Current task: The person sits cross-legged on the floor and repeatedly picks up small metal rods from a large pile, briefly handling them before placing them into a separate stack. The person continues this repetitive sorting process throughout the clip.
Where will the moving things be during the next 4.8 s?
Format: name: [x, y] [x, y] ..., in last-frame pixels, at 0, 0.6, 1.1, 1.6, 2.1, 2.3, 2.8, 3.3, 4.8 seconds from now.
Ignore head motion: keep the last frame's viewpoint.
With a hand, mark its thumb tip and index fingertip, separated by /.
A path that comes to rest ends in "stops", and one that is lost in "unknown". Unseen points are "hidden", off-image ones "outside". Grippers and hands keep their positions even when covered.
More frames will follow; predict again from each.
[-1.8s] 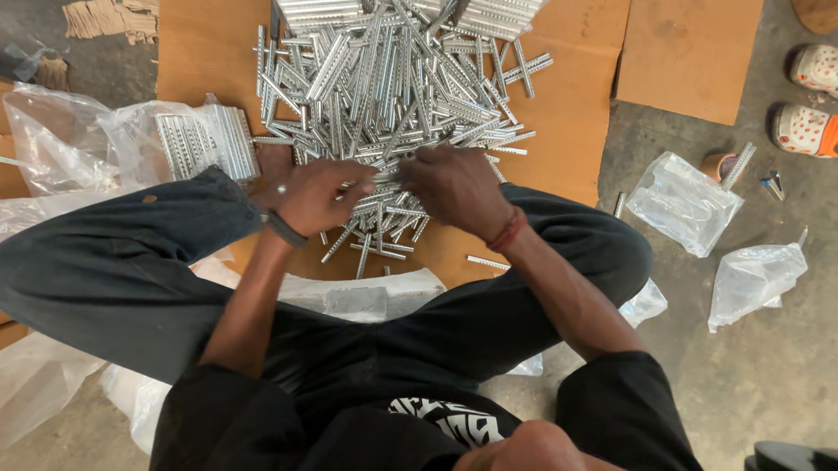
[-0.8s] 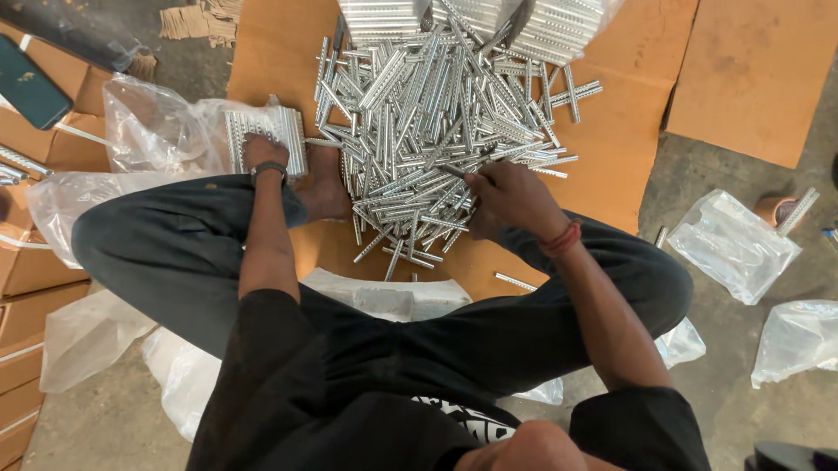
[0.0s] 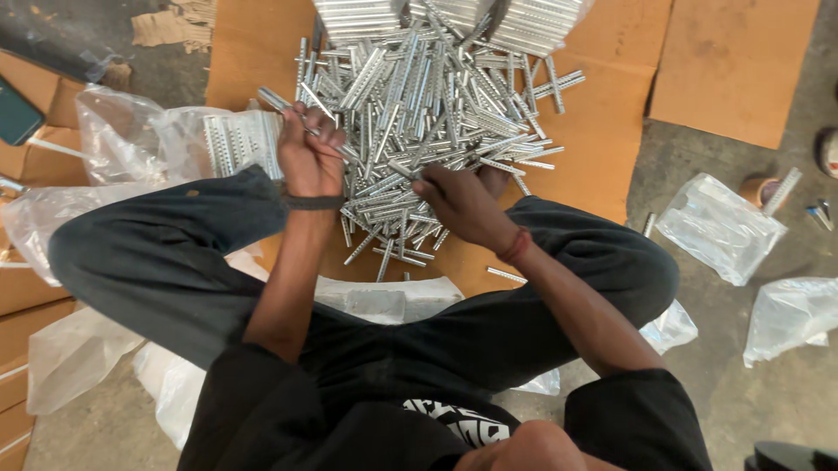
dark metal hand tool: [410, 175] [420, 210] [430, 182] [416, 177] [430, 161] [433, 165] [451, 180] [434, 178] [447, 158]
silver metal rod: [305, 122] [335, 121] hidden hidden hidden hidden hidden hidden hidden
silver metal rod: hidden hidden hidden [213, 123] [363, 144] [364, 151] [365, 172] hidden hidden
left hand: [283, 111]/[299, 111] [325, 108]/[344, 112] [224, 137]/[209, 131] [221, 117]/[201, 106] [383, 151]/[380, 136] [394, 163]/[389, 146] [390, 173]/[380, 168] [230, 145]/[208, 138] [346, 148]/[351, 138]
right hand: [415, 184]/[430, 192] [422, 193]/[423, 218] [435, 171]/[431, 197] [421, 175]/[423, 200] [426, 169]/[441, 178] [433, 179]/[445, 178] [456, 204]/[458, 197] [441, 186]/[461, 201] [451, 165]/[466, 183]

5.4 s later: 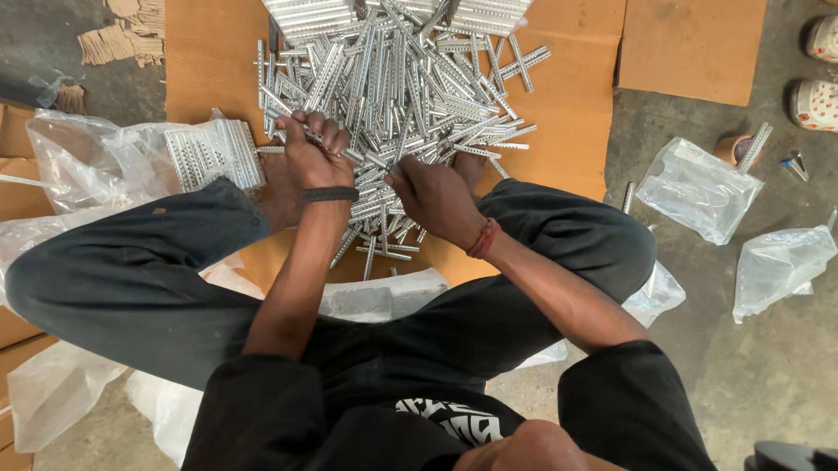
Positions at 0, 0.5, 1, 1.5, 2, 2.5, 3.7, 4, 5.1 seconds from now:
dark metal hand tool: [393, 170] [387, 183] [408, 167] [396, 162] [386, 169] [369, 188] [382, 185] [373, 179] [395, 180]
silver metal rod: [314, 132] [324, 131] [344, 121] hidden hidden hidden hidden hidden hidden
silver metal rod: hidden hidden hidden hidden [151, 132] [284, 150] hidden hidden hidden
left hand: [280, 117]/[301, 119] [296, 112]/[324, 121] [336, 100]/[343, 112] [201, 157]/[179, 155] [165, 136]/[156, 134] [268, 145]/[278, 142] [210, 154]/[196, 158] [158, 126]/[154, 129] [245, 122]/[234, 112]
right hand: [388, 178]/[407, 182] [388, 178]/[396, 195] [410, 178]/[426, 182] [404, 171]/[424, 183] [390, 178]/[411, 189] [369, 198]/[387, 200] [385, 182]/[390, 207] [380, 183]/[387, 206] [398, 172]/[397, 199]

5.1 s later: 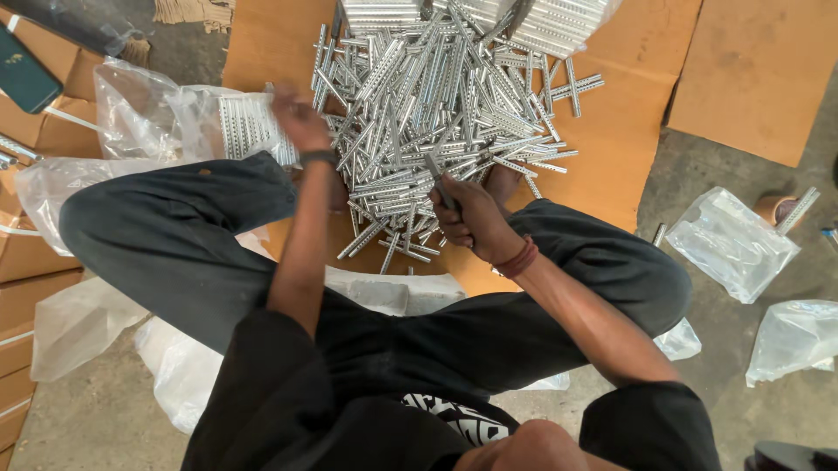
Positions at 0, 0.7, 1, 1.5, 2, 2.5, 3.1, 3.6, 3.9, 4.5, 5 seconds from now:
dark metal hand tool: [440, 183] [433, 186] [423, 174] [418, 187] [423, 205] [423, 202] [424, 195] [420, 187] [415, 185] [425, 226] [416, 209]
silver metal rod: hidden [225, 119] [209, 91] [349, 127] [389, 132] hidden hidden hidden hidden hidden hidden
silver metal rod: hidden hidden hidden hidden hidden hidden [212, 122] [319, 110] [348, 118] [358, 108] hidden
left hand: [298, 102]/[290, 91] [237, 122]/[217, 121] [203, 88]/[206, 86] [349, 125]/[355, 120] [366, 104]/[361, 99] [275, 128]/[262, 121] [229, 113]/[223, 122] [290, 97]/[315, 97] [335, 114]/[359, 122] [352, 89]/[364, 102] [259, 121]/[251, 114]
right hand: [444, 176]/[438, 202] [435, 179]/[439, 209] [431, 179]/[431, 204] [416, 199]/[432, 204] [431, 195]/[424, 227] [430, 190]/[421, 220] [431, 187]/[425, 216] [418, 198]/[433, 210] [416, 193]/[425, 211] [423, 203]/[423, 229] [421, 201]/[419, 228]

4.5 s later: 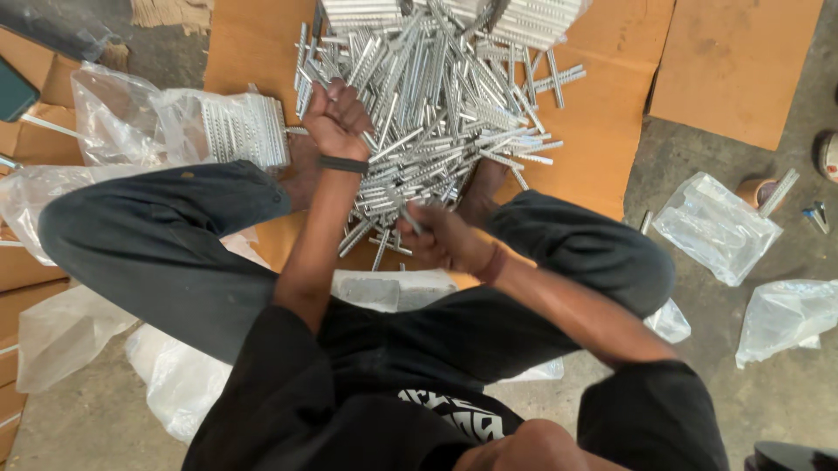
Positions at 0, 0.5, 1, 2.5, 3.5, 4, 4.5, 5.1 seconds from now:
dark metal hand tool: [411, 220] [401, 202] [396, 205] [420, 183] [431, 169] [425, 151] [435, 153] [470, 147]
silver metal rod: hidden hidden hidden hidden hidden [293, 85] [383, 153] [366, 163]
left hand: [333, 86]/[346, 98] [243, 123]/[234, 115] [256, 130]/[238, 128] [401, 171]/[376, 172] [248, 133]/[230, 133] [293, 98]/[302, 90] [388, 160]/[393, 145] [385, 159]/[375, 169]
right hand: [409, 197]/[409, 223] [406, 195]/[405, 222] [399, 197]/[399, 223] [426, 187]/[439, 194] [433, 177]/[451, 182] [424, 162]/[436, 164] [441, 167]/[446, 157] [473, 169]/[487, 166]

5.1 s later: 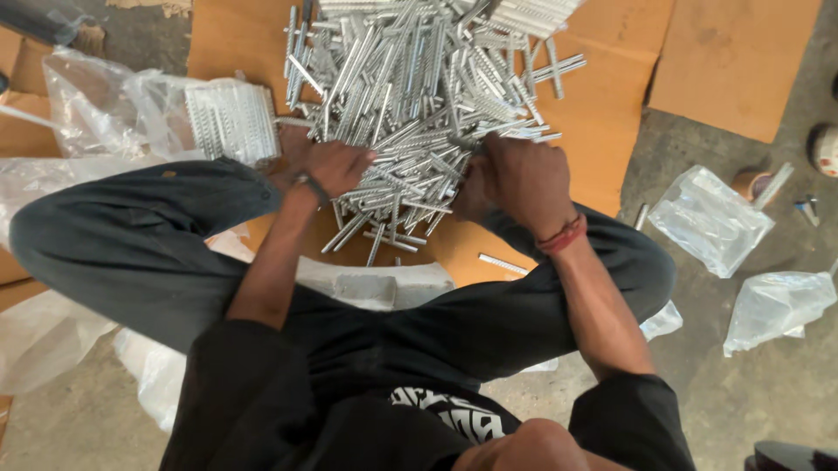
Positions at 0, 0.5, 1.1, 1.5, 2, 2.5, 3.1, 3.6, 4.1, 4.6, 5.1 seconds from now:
dark metal hand tool: [470, 145] [455, 149] [446, 154] [437, 164] [433, 167] [440, 133] [430, 176] [457, 135] [444, 143] [430, 152] [411, 170]
silver metal rod: hidden hidden hidden hidden [152, 106] [350, 122] [398, 175] [330, 113] hidden hidden hidden
silver metal rod: hidden hidden hidden hidden hidden hidden hidden hidden hidden [218, 97] [337, 131]
left hand: [380, 153]/[369, 163] [232, 123]/[210, 115] [212, 115]/[209, 121] [239, 128]/[221, 126] [179, 107]/[171, 103] [358, 134]/[362, 108] [408, 173]/[396, 174] [324, 130]/[326, 121] [245, 125]/[222, 119] [203, 88]/[220, 90] [320, 118]/[338, 122]
right hand: [473, 168]/[487, 165] [458, 161]/[478, 158] [448, 168]/[470, 167] [442, 179]/[463, 180] [439, 180]/[460, 179] [444, 148]/[452, 141] [436, 180]/[448, 182] [465, 148]/[474, 140] [450, 156]/[462, 153] [433, 166]/[447, 164] [409, 179]/[423, 181]

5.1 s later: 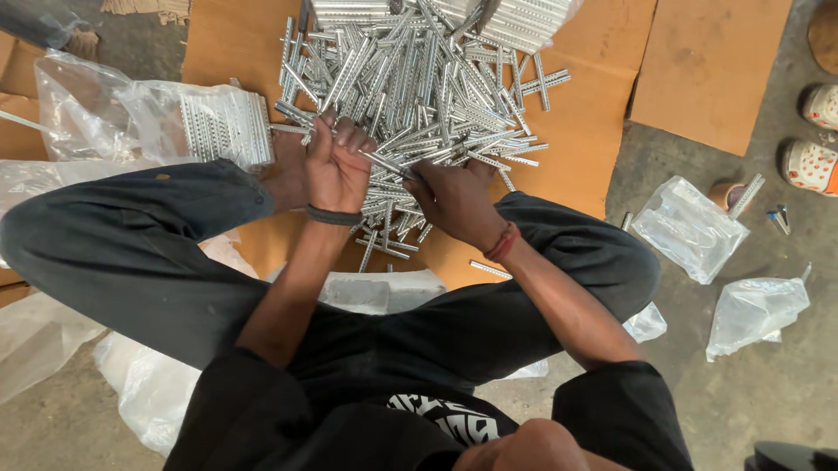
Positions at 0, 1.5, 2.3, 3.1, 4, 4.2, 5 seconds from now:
dark metal hand tool: [407, 174] [414, 154] [410, 196] [414, 164] [431, 145] [427, 156] [427, 194]
silver metal rod: hidden [263, 113] [365, 163] hidden hidden hidden hidden
silver metal rod: hidden hidden hidden hidden [368, 140] [388, 159] [388, 187]
left hand: [318, 123]/[335, 128] [264, 95]/[263, 104] [370, 141]/[359, 148] [231, 135]/[196, 125] [368, 145]/[377, 130] [385, 162]/[395, 148] [392, 185]/[384, 186]
right hand: [405, 183]/[419, 185] [413, 163]/[421, 169] [412, 185]/[420, 207] [421, 170]/[421, 193] [435, 159]/[445, 159] [432, 165]/[439, 162] [427, 192]/[443, 203]

